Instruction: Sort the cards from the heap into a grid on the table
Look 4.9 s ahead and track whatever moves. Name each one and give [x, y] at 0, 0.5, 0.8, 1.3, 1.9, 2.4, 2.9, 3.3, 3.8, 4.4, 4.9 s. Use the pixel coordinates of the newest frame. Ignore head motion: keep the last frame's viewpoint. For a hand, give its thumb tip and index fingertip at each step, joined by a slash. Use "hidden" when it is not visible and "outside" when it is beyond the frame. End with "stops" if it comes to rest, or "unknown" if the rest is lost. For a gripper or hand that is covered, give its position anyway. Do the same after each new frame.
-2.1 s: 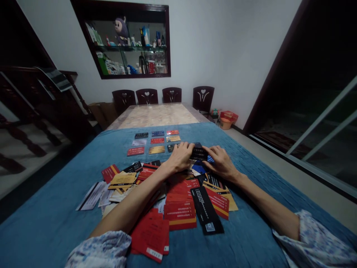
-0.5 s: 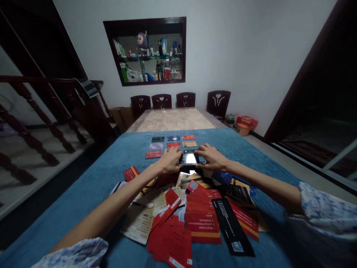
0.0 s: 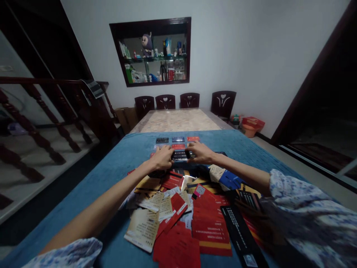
black card with white text: [180, 156] [171, 148] [168, 145] [163, 140] stops
left hand: [172, 162]/[175, 155] [164, 155]/[167, 150] [162, 152]/[164, 147] [158, 146]/[161, 142] [158, 144]/[161, 143] [157, 145]/[160, 144] [157, 145]/[160, 144] [156, 145]/[161, 140] [154, 145]/[157, 138] [153, 155]/[156, 152] [152, 168]/[156, 166]
right hand: [188, 162]/[186, 153] [178, 155]/[179, 149] [174, 151]/[175, 146] [169, 145]/[169, 141] [168, 144]/[169, 141] [168, 144]/[168, 141] [168, 143]/[168, 141] [169, 144]/[168, 140] [168, 142]/[167, 137] [170, 148]/[169, 148] [163, 168]/[162, 168]

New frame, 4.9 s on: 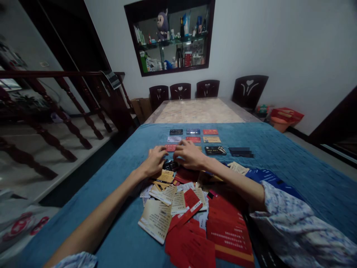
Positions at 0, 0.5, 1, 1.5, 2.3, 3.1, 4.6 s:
gold card with black stripe: [164, 176] [162, 176] [167, 172] [169, 172] [170, 172] [169, 163] [172, 157]
left hand: [164, 159]/[169, 157] [158, 170]/[162, 176] [162, 174]/[167, 174] [161, 178]/[163, 180] [160, 178]/[170, 177] [160, 167]/[167, 162] [162, 166]/[169, 151]
right hand: [176, 160]/[174, 160] [169, 185]/[167, 181] [175, 180]/[174, 177] [178, 180]/[177, 175] [176, 174]/[174, 173] [177, 161]/[175, 162] [180, 161]/[173, 150]

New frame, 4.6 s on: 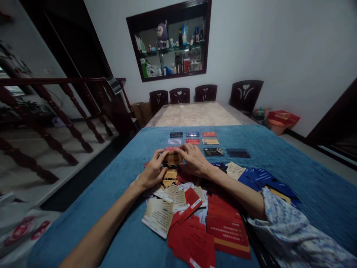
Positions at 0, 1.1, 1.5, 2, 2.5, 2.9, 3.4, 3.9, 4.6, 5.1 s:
gold card with black stripe: [173, 158] [177, 161] [193, 153] [209, 143] [212, 139] [211, 139] [210, 139] [210, 139] [213, 139] [213, 139]
left hand: [164, 167]/[170, 152] [169, 167]/[173, 158] [186, 159]/[188, 152] [201, 150]/[201, 145] [204, 144]/[203, 143] [203, 144]/[204, 143] [203, 144]/[203, 143] [202, 143]/[204, 142] [206, 146]/[210, 142] [212, 154]/[216, 153]
right hand: [181, 162]/[174, 152] [185, 167]/[183, 156] [202, 159]/[201, 154] [215, 150]/[216, 146] [218, 144]/[216, 141] [216, 144]/[215, 141] [216, 144]/[214, 142] [213, 144]/[212, 141] [224, 141]/[221, 139] [238, 150]/[232, 151]

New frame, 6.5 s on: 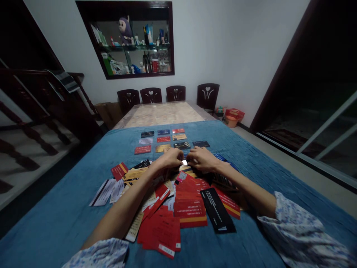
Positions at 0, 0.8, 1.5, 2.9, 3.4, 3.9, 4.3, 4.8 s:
black card with white text: [185, 162] [188, 160] [194, 157] [191, 162] [191, 161] [193, 158] [193, 155] [190, 153]
left hand: [181, 163]/[182, 163] [182, 157]/[184, 157] [193, 165]/[188, 159] [183, 167]/[187, 161] [182, 163]/[186, 163] unknown
right hand: [188, 164]/[188, 162] [192, 155]/[193, 157] [201, 151]/[201, 155] [195, 167]/[190, 159] [196, 163]/[192, 162] [198, 161]/[194, 158] [199, 157]/[196, 156] [196, 158]/[196, 159]

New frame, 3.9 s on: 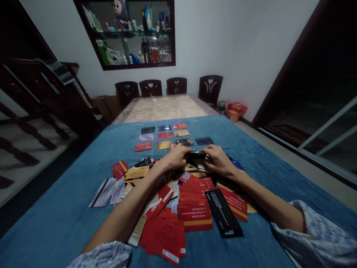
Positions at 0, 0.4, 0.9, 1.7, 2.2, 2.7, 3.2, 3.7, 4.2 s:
right hand: [201, 159]/[197, 156] [202, 155]/[199, 154] [200, 157]/[199, 157] [202, 150]/[198, 150] [200, 158]/[195, 146] [198, 159]/[195, 145] [199, 159]/[196, 145] [199, 160]/[195, 147] [196, 161]/[192, 152]

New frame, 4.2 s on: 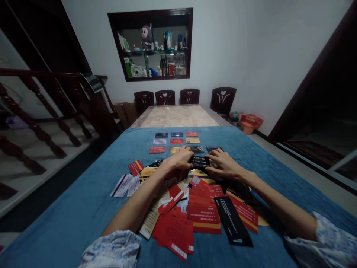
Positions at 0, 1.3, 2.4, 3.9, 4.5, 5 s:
black card with white text: [200, 162] [166, 138] [162, 135] stops
left hand: [192, 166]/[193, 161] [160, 143]/[163, 140] [157, 140]/[160, 139] [153, 139]/[157, 137] [152, 149]/[154, 151] [149, 165]/[152, 166]
right hand: [206, 168]/[203, 158] [172, 144]/[172, 140] [167, 138]/[167, 136] [166, 135]/[166, 136] [165, 151]/[165, 152] [159, 170]/[160, 168]

